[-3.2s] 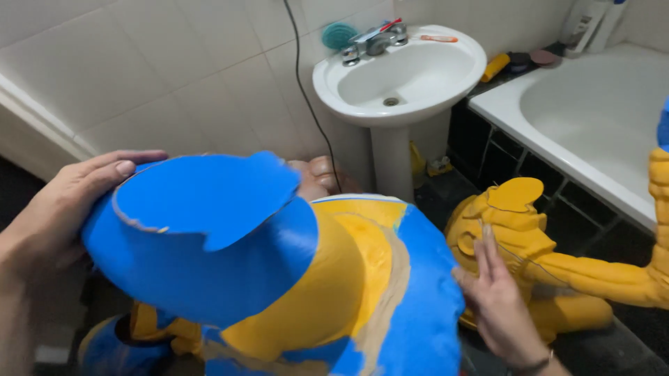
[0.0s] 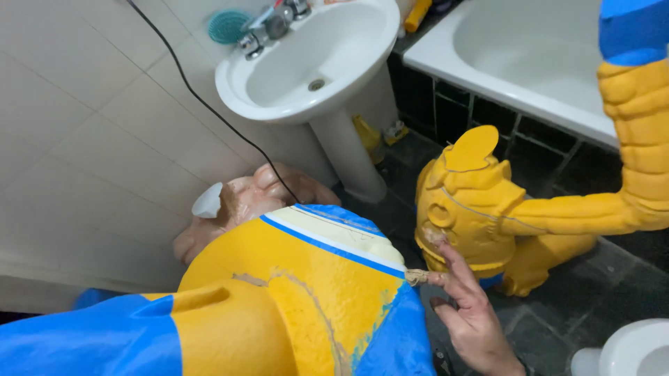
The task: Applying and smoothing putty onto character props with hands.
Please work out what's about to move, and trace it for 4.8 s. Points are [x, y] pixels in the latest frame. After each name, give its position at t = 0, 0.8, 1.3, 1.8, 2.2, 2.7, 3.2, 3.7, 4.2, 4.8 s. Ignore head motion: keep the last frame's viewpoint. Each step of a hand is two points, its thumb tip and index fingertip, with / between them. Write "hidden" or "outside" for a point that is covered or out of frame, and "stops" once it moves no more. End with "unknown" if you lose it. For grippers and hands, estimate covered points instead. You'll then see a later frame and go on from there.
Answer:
large blue and yellow character bust: hidden hidden hidden [271, 332] [269, 373] outside outside outside outside outside
right hand: [436, 306]/[424, 277] [463, 297]/[432, 280] [455, 304]/[425, 273] [435, 357]/[407, 301] outside/[397, 328] [457, 347]/[420, 334] outside/[403, 320] outside/[390, 335] [385, 292]/[367, 278] [427, 327]/[397, 313]

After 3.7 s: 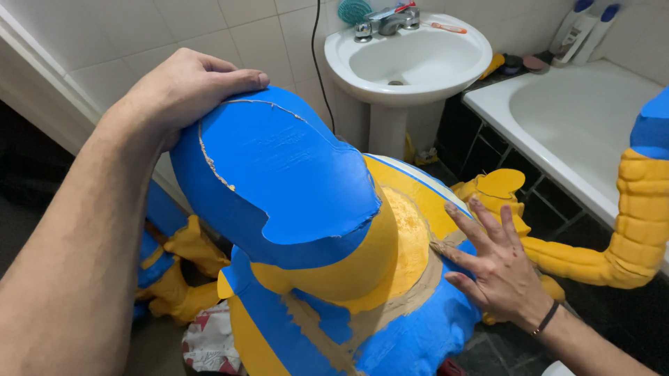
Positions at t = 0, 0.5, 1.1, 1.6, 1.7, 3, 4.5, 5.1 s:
left hand: [263, 80]/[241, 81] [262, 76]/[247, 78] [259, 72]/[253, 75] [262, 73]/[253, 75] [262, 71]/[250, 72] [267, 78]/[257, 77] [274, 78]/[262, 76] [273, 79]/[265, 80]
right hand: [445, 277]/[436, 249] [436, 226]/[422, 216] [460, 256]/[439, 244] [430, 207]/[410, 195] [449, 216]/[424, 208] [452, 222]/[418, 214] [419, 182]/[396, 156] [426, 190]/[402, 172]

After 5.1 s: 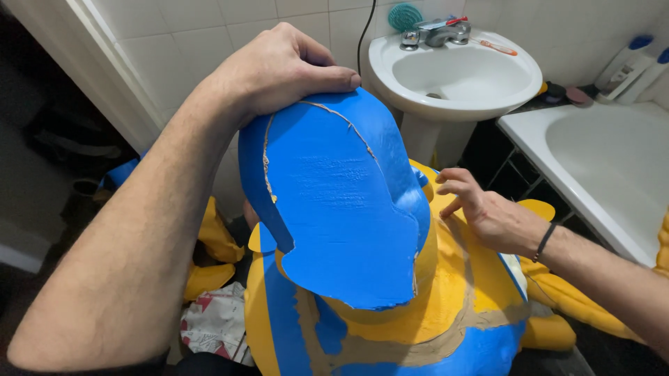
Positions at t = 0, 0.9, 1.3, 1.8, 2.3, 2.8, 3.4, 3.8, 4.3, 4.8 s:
large blue and yellow character bust: [382, 282] [378, 282] [375, 283] [378, 283] [379, 277] [397, 255] [393, 247] [398, 246] [392, 251] [380, 271]
left hand: [353, 80]/[339, 80] [354, 76]/[339, 80] [355, 76]/[341, 80] [355, 77]/[340, 80] [348, 80]/[337, 79] [335, 75]/[325, 83] [324, 84]/[321, 90] [322, 89]/[320, 91] [328, 77]/[320, 83] [332, 64]/[316, 68]
right hand: [467, 214]/[446, 191] [464, 205]/[447, 185] [445, 207]/[436, 174] [472, 228]/[442, 216] [491, 241]/[454, 235] [478, 246]/[450, 229] [472, 253]/[454, 236] [484, 253]/[454, 233] [527, 253]/[491, 231] [504, 314]/[471, 276]

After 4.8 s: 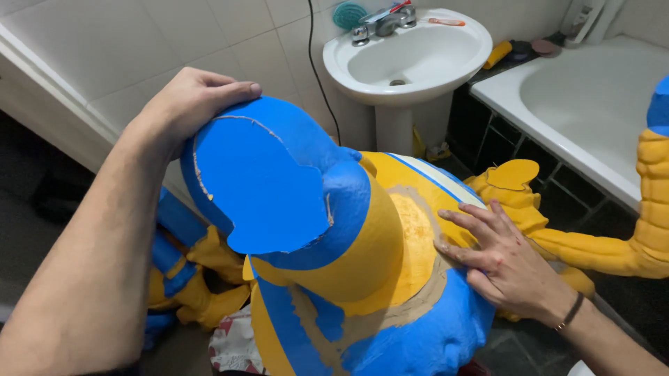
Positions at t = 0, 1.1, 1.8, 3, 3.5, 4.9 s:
large blue and yellow character bust: [350, 261] [336, 255] [334, 261] [336, 263] [337, 255] [343, 241]
left hand: [253, 88]/[247, 92] [277, 80]/[267, 64] [288, 98]/[259, 78] [296, 99]/[267, 72] [283, 96]/[256, 74] [253, 110]/[236, 102]
right hand: [473, 274]/[436, 246] [448, 352]/[439, 322] [469, 354]/[472, 319] [449, 305]/[439, 282] [469, 309]/[455, 282] [503, 299]/[513, 269]

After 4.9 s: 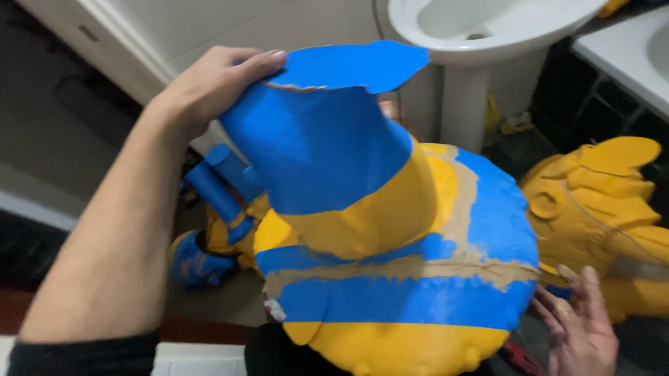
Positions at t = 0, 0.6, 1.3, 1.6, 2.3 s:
large blue and yellow character bust: [371, 214] [378, 218] [392, 220] [397, 222] [410, 221]
left hand: [282, 64]/[271, 58] [303, 83]/[286, 49] [353, 124]/[324, 34] [346, 142]/[336, 17] [373, 130]/[351, 25]
right hand: [559, 302]/[579, 270] [552, 310]/[580, 287] [570, 282]/[587, 272] [578, 259]/[633, 246] [582, 241]/[614, 225]

